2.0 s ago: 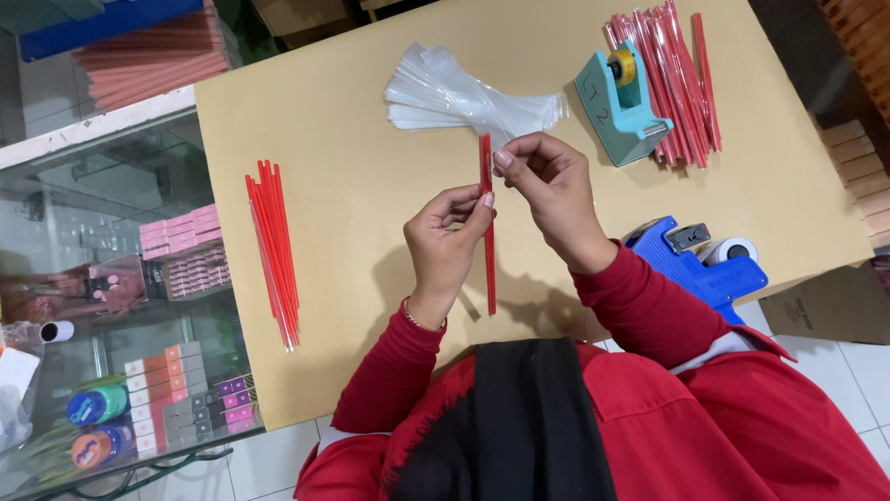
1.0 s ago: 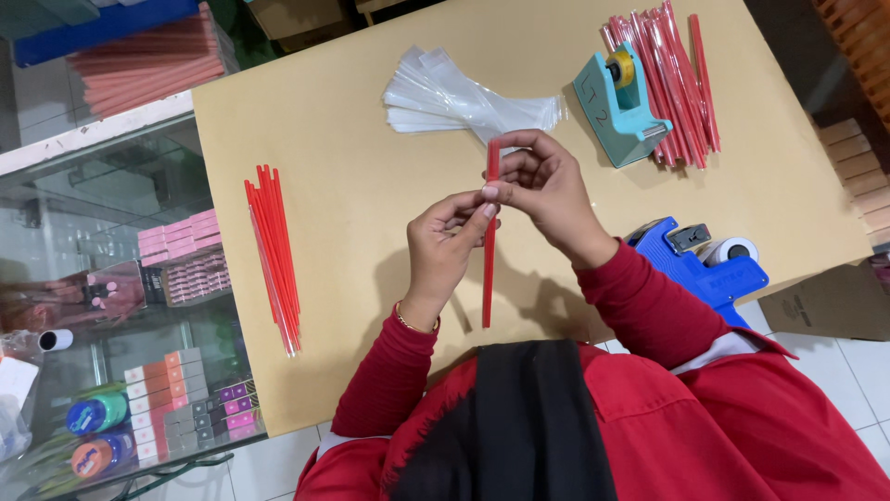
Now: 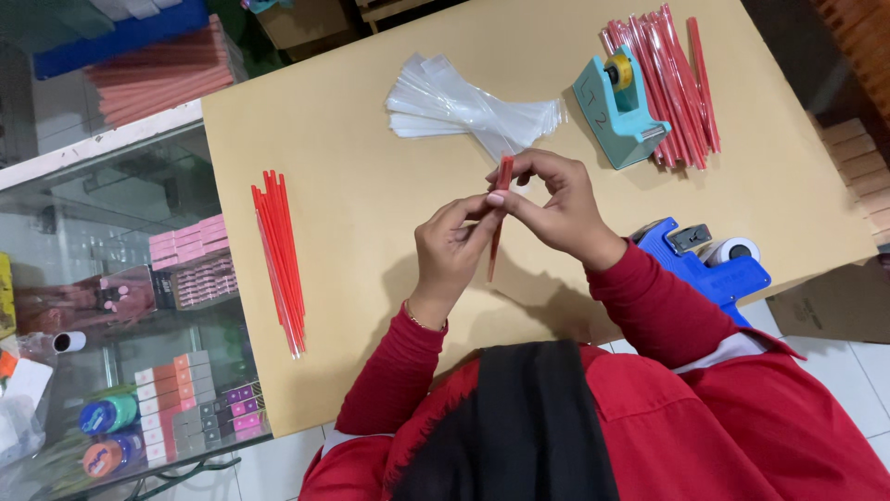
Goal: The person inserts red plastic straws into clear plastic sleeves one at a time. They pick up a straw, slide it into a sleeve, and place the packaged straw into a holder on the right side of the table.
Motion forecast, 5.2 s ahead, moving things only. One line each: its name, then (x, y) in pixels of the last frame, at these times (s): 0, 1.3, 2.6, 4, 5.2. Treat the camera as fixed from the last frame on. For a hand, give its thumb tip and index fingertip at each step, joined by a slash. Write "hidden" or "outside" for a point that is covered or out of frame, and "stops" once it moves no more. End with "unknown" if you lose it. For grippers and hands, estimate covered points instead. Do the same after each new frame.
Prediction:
right hand: (487, 200)/(495, 181) (504, 199)/(512, 192) (508, 193)/(508, 182) (558, 151)/(564, 141) (666, 131)/(658, 143)

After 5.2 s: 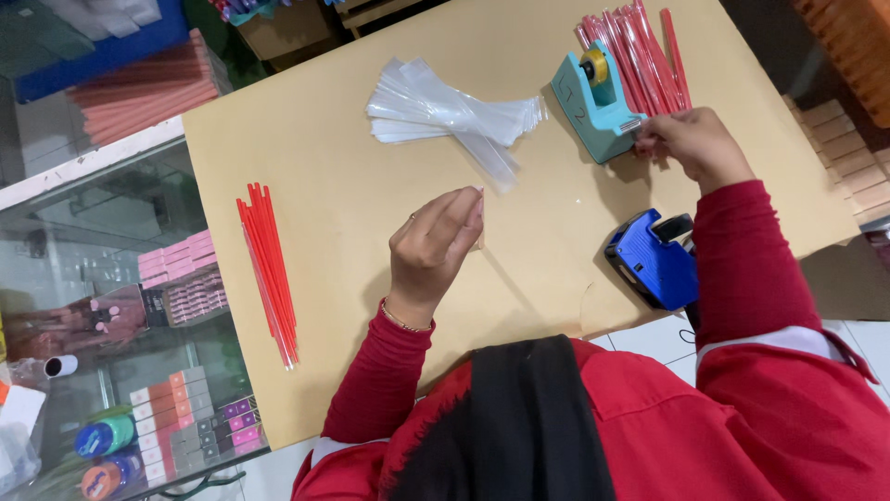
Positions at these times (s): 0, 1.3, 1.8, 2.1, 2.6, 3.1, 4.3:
left hand: (469, 200)/(473, 196) (480, 203)/(483, 198) (480, 204)/(482, 199) (480, 205)/(490, 191) (476, 207)/(485, 196) (477, 214)/(478, 204) (466, 200)/(470, 199)
right hand: (644, 123)/(637, 136) (498, 185)/(492, 166) (496, 193)/(500, 172) (501, 196)/(509, 170) (490, 209)/(489, 183) (476, 206)/(474, 186) (495, 170)/(464, 148)

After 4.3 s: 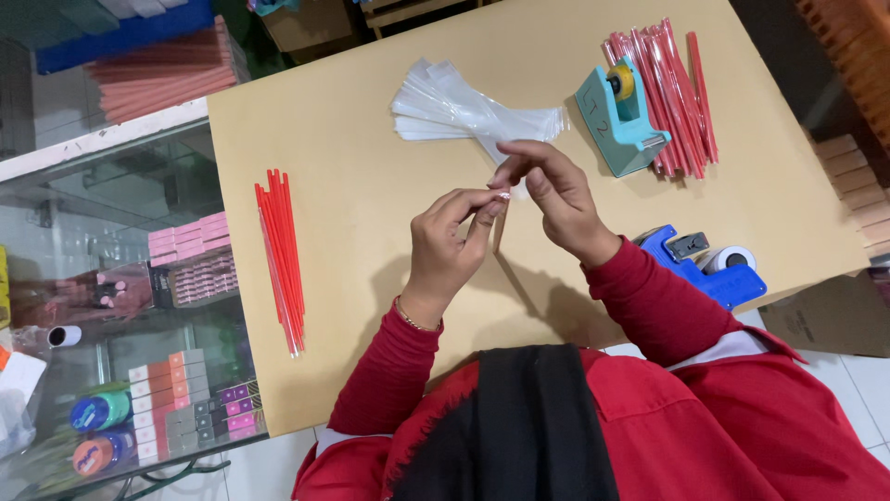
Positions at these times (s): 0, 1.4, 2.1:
red straw in clear sleeve: (501, 221) (505, 213) (581, 164)
left hand: (497, 198)/(501, 198) (502, 213)/(487, 197) (529, 238)/(534, 228)
right hand: (529, 171)/(499, 148) (499, 179)/(488, 177) (645, 62)/(630, 77)

